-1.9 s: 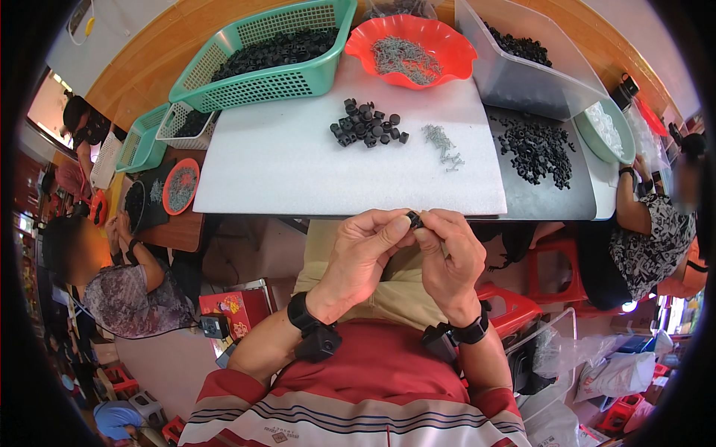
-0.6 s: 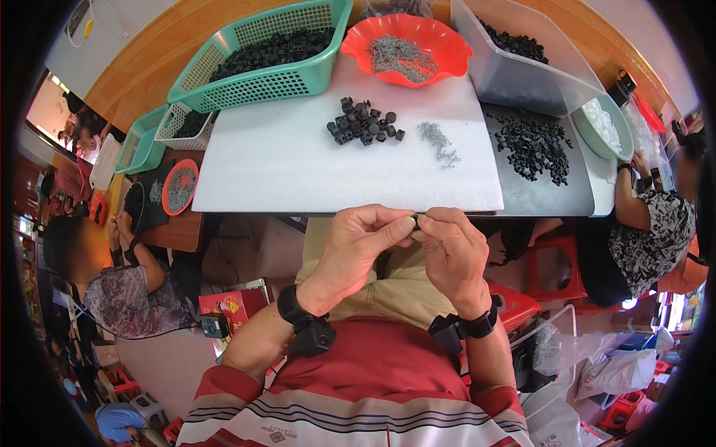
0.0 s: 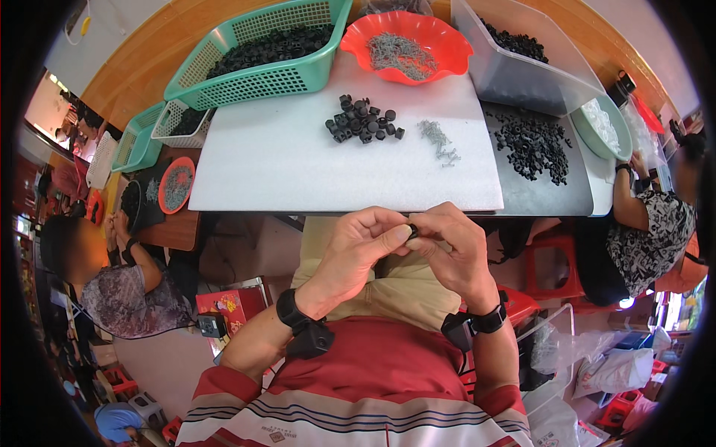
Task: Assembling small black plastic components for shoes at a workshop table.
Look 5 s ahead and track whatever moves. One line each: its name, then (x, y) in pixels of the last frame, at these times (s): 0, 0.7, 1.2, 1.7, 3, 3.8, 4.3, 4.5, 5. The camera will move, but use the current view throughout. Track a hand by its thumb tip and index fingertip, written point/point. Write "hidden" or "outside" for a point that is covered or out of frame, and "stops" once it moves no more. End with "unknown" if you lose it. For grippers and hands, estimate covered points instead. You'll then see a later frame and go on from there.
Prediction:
black plastic cap assembly: (412, 231) (406, 250) (399, 253) (377, 250) (364, 255) hidden hidden hidden hidden
left hand: (405, 231)/(409, 223) (398, 247)/(394, 232) (391, 251)/(387, 235) (368, 252)/(369, 243) (362, 265)/(365, 248) (290, 46)/(287, 32) (330, 135)/(333, 121) stops
right hand: (411, 242)/(413, 219) (398, 263)/(398, 239) (389, 264)/(392, 243) (398, 251)/(401, 231) (466, 183)/(471, 174) (465, 190)/(469, 179) stops

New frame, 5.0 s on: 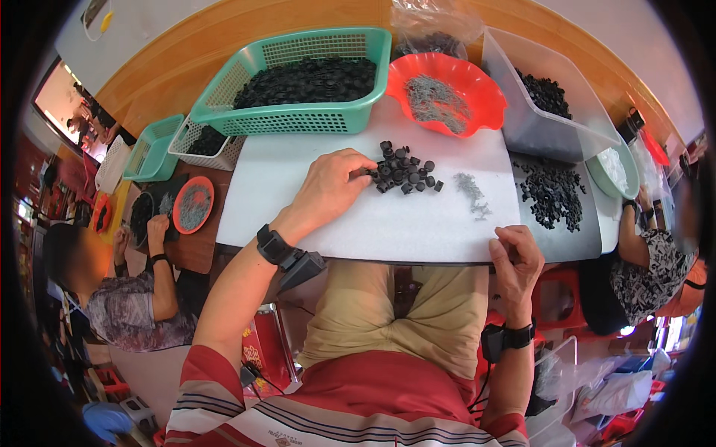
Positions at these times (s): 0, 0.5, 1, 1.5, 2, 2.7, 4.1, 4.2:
small black plastic insert: (370, 172) (364, 173) (362, 189) (375, 205) (389, 219) (418, 240) (433, 257) (433, 257)
small metal pin: hidden hidden hidden hidden (474, 222) (433, 242) (434, 250) (433, 250)
left hand: (366, 179)/(372, 167) (360, 178)/(367, 170) (358, 195)/(362, 186) (372, 215)/(376, 205) (389, 229)/(389, 216) (408, 242)/(418, 230) (425, 262)/(431, 251) (425, 261)/(431, 251)
right hand: (492, 243)/(498, 232) (490, 241)/(495, 230) (488, 222)/(489, 206) (487, 224)/(480, 209) (481, 231)/(478, 219) (437, 254)/(438, 241) (440, 264)/(440, 250) (440, 265)/(439, 250)

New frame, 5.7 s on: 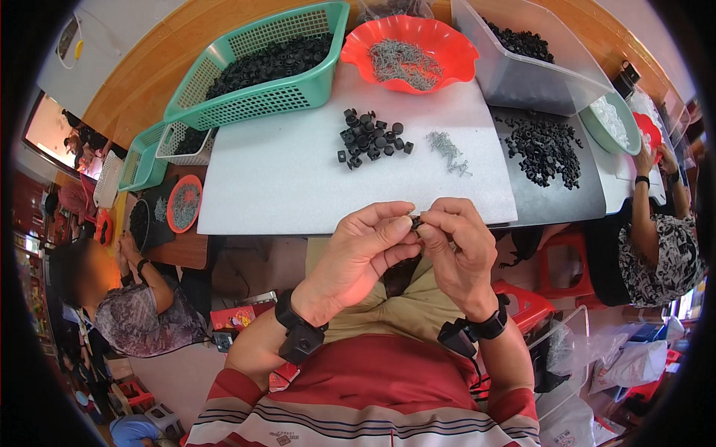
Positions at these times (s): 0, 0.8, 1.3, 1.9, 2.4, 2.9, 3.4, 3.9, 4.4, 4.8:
small black plastic insert: (416, 222) (425, 217) (434, 219) (433, 217) (431, 219) (435, 217) (423, 210) (433, 211) (426, 218) (419, 222)
round black plastic cap: (341, 156) (341, 156) (342, 156) (340, 173) (356, 189) (376, 200) (408, 221) (408, 221) (397, 212) (402, 217)
left hand: (397, 222)/(409, 208) (397, 223)/(395, 197) (339, 166)/(341, 150) (339, 183)/(339, 167) (352, 198)/(356, 182) (367, 202)/(372, 187) (401, 226)/(408, 211) (393, 221)/(403, 206) (379, 214)/(390, 199) (383, 219)/(395, 202)
right hand: (417, 231)/(424, 216) (419, 225)/(428, 208) (431, 226)/(435, 211) (430, 225)/(432, 210) (431, 225)/(430, 211) (435, 224)/(434, 210) (419, 216)/(427, 202) (426, 220)/(434, 206) (422, 226)/(428, 213) (414, 231)/(422, 214)

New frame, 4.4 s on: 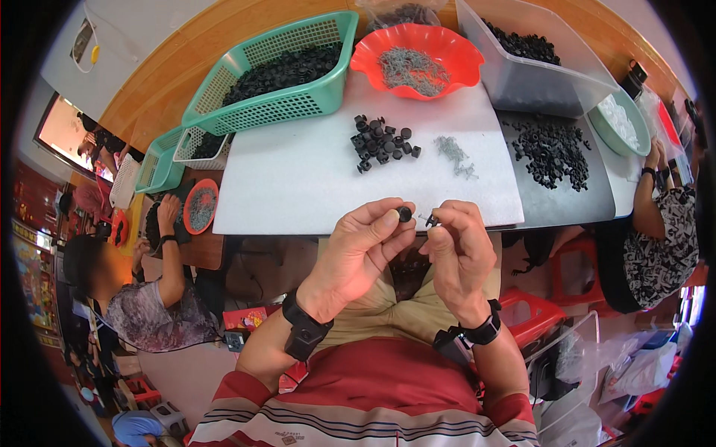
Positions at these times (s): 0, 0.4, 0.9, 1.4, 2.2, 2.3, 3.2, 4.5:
small black plastic insert: (432, 220) (426, 224) (421, 227) (423, 232) hidden hidden hidden hidden
round black plastic cap: (404, 213) (409, 218) (414, 224) (417, 229) (424, 237) (424, 237) (430, 242) (437, 246)
left hand: (387, 216)/(398, 201) (391, 220)/(402, 205) (397, 226)/(408, 210) (403, 232)/(410, 218) (408, 237)/(419, 223) (408, 238)/(419, 224) (415, 247)/(423, 232) (422, 252)/(429, 238)
right hand: (428, 228)/(434, 215) (420, 233)/(428, 216) (419, 235)/(424, 218) (417, 243)/(426, 228) (425, 243)/(435, 230) (425, 244)/(435, 231) (426, 249)/(438, 237) (432, 251)/(447, 242)

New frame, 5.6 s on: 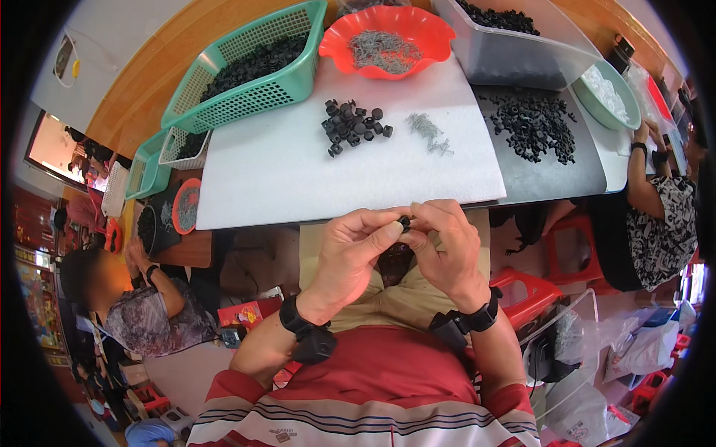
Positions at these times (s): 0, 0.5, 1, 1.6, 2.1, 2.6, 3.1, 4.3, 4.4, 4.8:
round black plastic cap: (404, 223) (398, 236) (394, 242) (358, 204) hidden hidden hidden hidden hidden hidden
left hand: (392, 231)/(398, 216) (388, 240)/(384, 222) (385, 246)/(383, 231) (355, 212)/(353, 197) (248, 78)/(242, 65) (322, 146)/(319, 129) (333, 152)/(331, 137) (344, 162)/(342, 149) stops
right hand: (404, 231)/(413, 212) (394, 250)/(392, 222) (389, 253)/(392, 233) (415, 219)/(416, 197) (441, 198)/(444, 186) (471, 172)/(472, 162) stops

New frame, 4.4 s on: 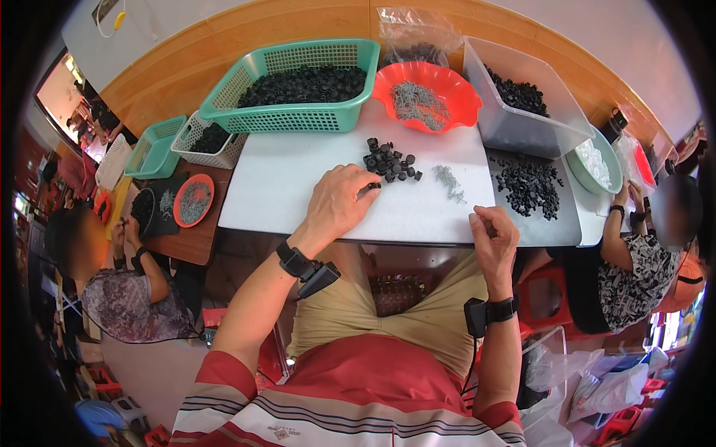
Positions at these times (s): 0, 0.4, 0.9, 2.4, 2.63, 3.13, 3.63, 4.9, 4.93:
small black plastic insert: (375, 186) (378, 184) (374, 184) (372, 180) (379, 181) (379, 188) (399, 211) (417, 228) (417, 228)
small metal pin: hidden hidden hidden hidden hidden (463, 206) (417, 220) (419, 227) (419, 227)
left hand: (375, 192)/(375, 182) (372, 193)/(376, 180) (371, 192)/(375, 178) (368, 188)/(372, 175) (371, 188)/(377, 178) (373, 198)/(378, 187) (390, 212)/(400, 203) (408, 230)/(414, 222) (409, 231)/(415, 223)
right hand: (474, 218)/(477, 211) (473, 218)/(476, 211) (473, 219)/(477, 212) (472, 209)/(475, 196) (471, 207)/(472, 194) (470, 214)/(471, 208) (424, 225)/(430, 220) stops

